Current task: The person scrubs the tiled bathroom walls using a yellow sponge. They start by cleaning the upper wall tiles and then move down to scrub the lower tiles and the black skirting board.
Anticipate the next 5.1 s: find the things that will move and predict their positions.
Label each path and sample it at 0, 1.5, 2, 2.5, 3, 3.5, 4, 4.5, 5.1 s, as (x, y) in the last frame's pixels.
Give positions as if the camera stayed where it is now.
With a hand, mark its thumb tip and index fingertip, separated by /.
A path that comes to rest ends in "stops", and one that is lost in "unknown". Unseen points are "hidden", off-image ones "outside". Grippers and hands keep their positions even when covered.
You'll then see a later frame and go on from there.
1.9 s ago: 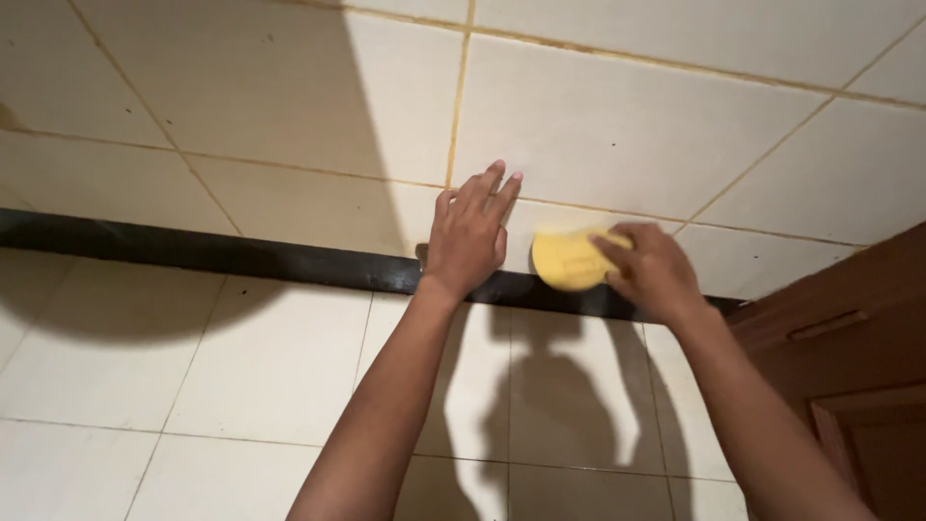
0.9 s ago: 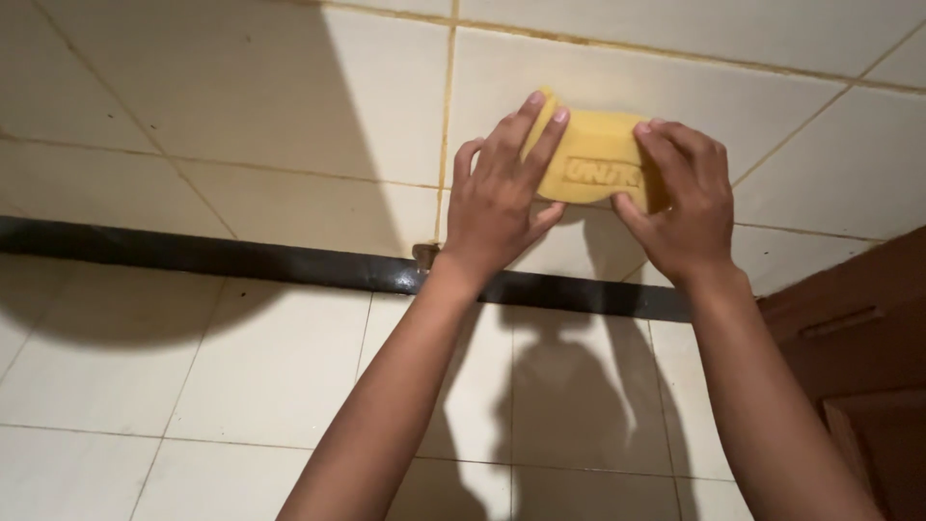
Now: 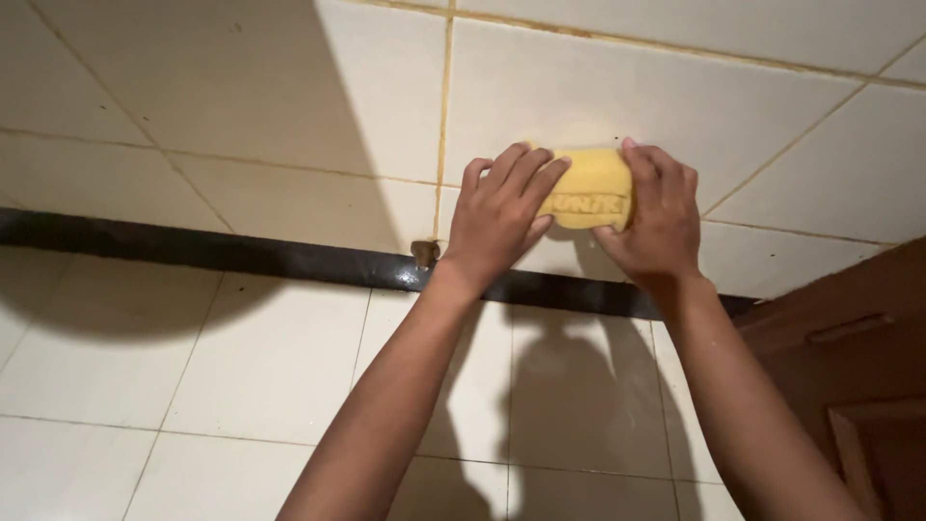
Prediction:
yellow sponge: (586, 187) (563, 218) (563, 224) (563, 213) (558, 216) (555, 214) (554, 216) (550, 214) (552, 227)
left hand: (546, 220)/(564, 157) (526, 227)/(537, 200) (537, 267)/(539, 196) (547, 246)/(545, 180) (539, 235)/(534, 203) (552, 227)/(531, 211) (553, 230)/(538, 212) (545, 256)/(534, 176) (509, 226)/(518, 204)
right hand: (600, 219)/(628, 141) (590, 239)/(583, 199) (591, 241)/(576, 190) (574, 246)/(573, 161) (564, 235)/(560, 198) (567, 224)/(563, 210) (571, 225)/(565, 219) (579, 226)/(573, 182) (560, 266)/(554, 186)

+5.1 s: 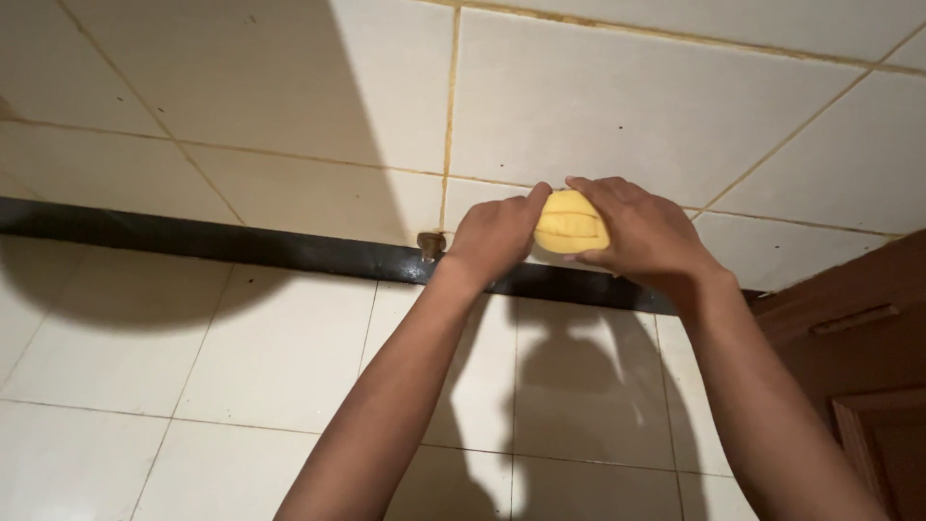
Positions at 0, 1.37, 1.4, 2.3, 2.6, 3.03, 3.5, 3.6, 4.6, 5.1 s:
yellow sponge: (570, 223) (563, 227) (562, 227) (575, 227) (567, 232) (689, 110) (523, 233) (524, 211) (522, 250) (622, 169)
left hand: (526, 222)/(536, 200) (529, 238)/(525, 215) (528, 239)/(526, 216) (530, 247)/(532, 226) (529, 241)/(526, 219) (522, 204)/(511, 137) (462, 205)/(466, 155) (458, 197)/(461, 148) (456, 202)/(459, 169) (500, 199)/(507, 171)
right hand: (579, 261)/(573, 182) (598, 234)/(593, 206) (599, 231)/(595, 206) (579, 246)/(586, 184) (581, 268)/(576, 189) (704, 164)/(748, 111) (553, 252)/(527, 222) (558, 224)/(531, 195) (555, 252)/(525, 234) (648, 199)/(647, 159)

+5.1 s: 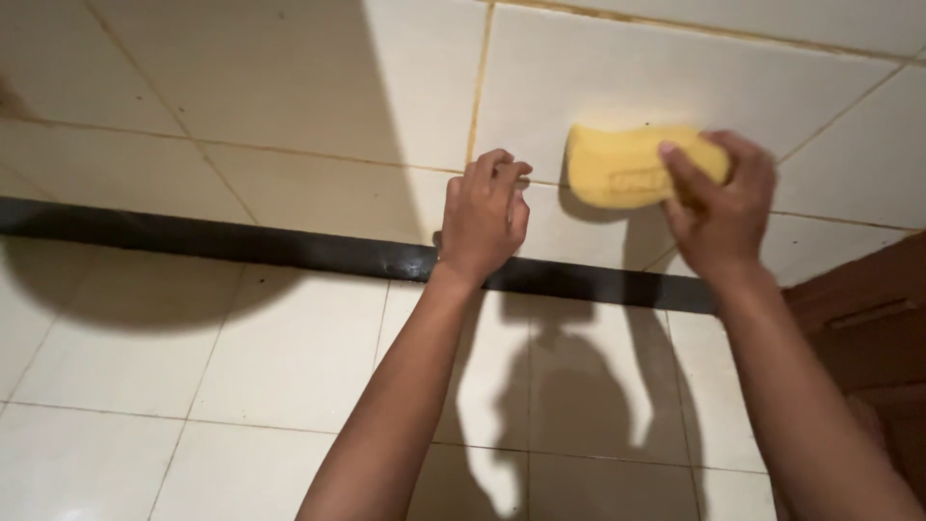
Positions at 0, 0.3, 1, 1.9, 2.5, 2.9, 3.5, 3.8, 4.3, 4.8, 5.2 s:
yellow sponge: (644, 165) (613, 236) (660, 206) (676, 144) (652, 169) (661, 170) (678, 158) (652, 190) (777, 131) (704, 211) (757, 159)
left hand: (518, 199)/(526, 170) (541, 208)/(552, 182) (548, 220)/(559, 174) (619, 188)/(620, 123) (606, 197)/(627, 151) (611, 202)/(628, 151) (634, 181)/(655, 140) (614, 208)/(632, 174) (719, 177)/(756, 113) (668, 227)/(695, 199) (700, 197)/(739, 143)
right hand: (671, 196)/(671, 154) (659, 245)/(629, 217) (694, 224)/(678, 192) (694, 181)/(703, 129) (674, 206)/(681, 157) (691, 202)/(698, 160) (712, 193)/(718, 160) (685, 222)/(688, 194) (810, 183)/(832, 141) (732, 249)/(735, 217) (787, 190)/(798, 168)

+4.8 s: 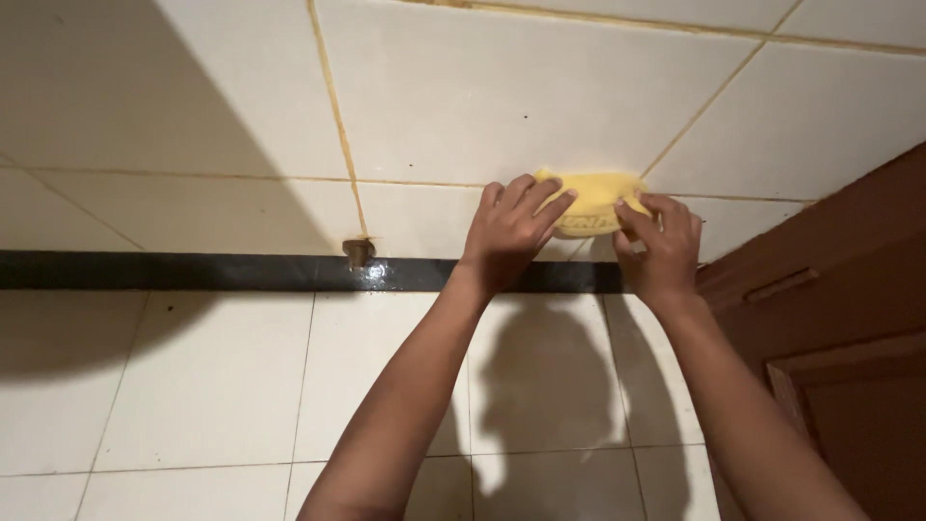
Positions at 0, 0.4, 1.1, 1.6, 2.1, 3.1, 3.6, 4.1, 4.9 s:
yellow sponge: (587, 203) (618, 151) (556, 140) (523, 175) (491, 211) (571, 141) (568, 229) (544, 221) (550, 213)
left hand: (553, 220)/(571, 191) (570, 190)/(590, 137) (505, 174)/(518, 123) (479, 207)/(490, 164) (454, 228)/(467, 196) (521, 181)/(537, 127) (524, 235)/(549, 210) (505, 238)/(522, 208) (508, 236)/(519, 194)
right hand: (621, 237)/(618, 206) (653, 178)/(656, 158) (600, 174)/(599, 142) (563, 202)/(557, 170) (525, 244)/(515, 212) (614, 178)/(610, 136) (593, 254)/(596, 223) (577, 246)/(574, 215) (587, 237)/(583, 195)

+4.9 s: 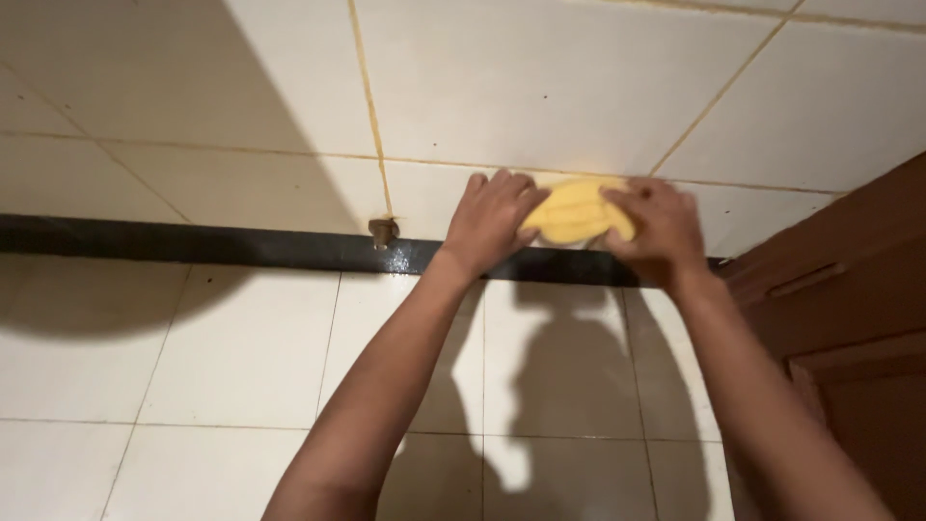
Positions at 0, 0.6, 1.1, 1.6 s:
yellow sponge: (576, 210) (588, 188) (553, 199) (461, 167)
left hand: (531, 233)/(545, 190) (535, 214)/(553, 171) (508, 217)/(527, 178) (420, 183)/(434, 144)
right hand: (613, 236)/(610, 193) (621, 220)/(617, 178) (587, 229)/(581, 192) (503, 197)/(499, 161)

